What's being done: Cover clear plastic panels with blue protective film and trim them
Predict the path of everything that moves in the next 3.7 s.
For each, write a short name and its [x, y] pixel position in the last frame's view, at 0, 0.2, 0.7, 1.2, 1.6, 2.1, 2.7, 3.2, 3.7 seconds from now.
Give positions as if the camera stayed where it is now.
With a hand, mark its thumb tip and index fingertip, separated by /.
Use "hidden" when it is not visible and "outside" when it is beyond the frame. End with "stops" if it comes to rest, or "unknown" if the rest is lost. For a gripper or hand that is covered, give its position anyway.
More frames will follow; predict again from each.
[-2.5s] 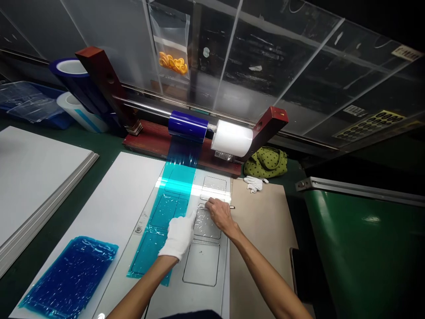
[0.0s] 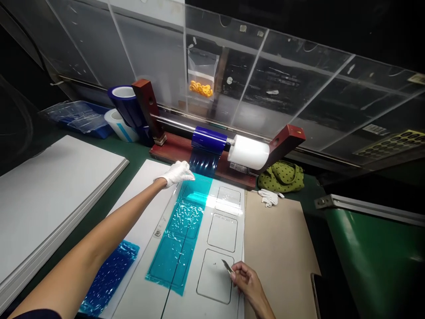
small metal trimming knife: [228, 268] [226, 261] [191, 240] [171, 234] [199, 246] [196, 284] [191, 296] [202, 295] [208, 285]
plastic panel with blue film: [170, 262] [170, 262] [170, 262] [170, 262] [170, 262] [170, 262] [166, 268] [92, 282] [94, 282]
left hand: [194, 177]/[191, 177] [195, 176]/[191, 171] [161, 240]/[165, 231] [162, 250]/[163, 235] [161, 251]/[164, 236] [149, 304]/[159, 295] [155, 285]/[157, 280] [62, 308]/[65, 296] [46, 316]/[36, 309]
right hand: [231, 274]/[233, 275] [229, 267]/[229, 266] [198, 245]/[188, 236] [177, 235]/[168, 231] [208, 246]/[196, 240] [205, 285]/[202, 293] [197, 302]/[201, 303] [207, 303]/[210, 305] [211, 293]/[212, 289]

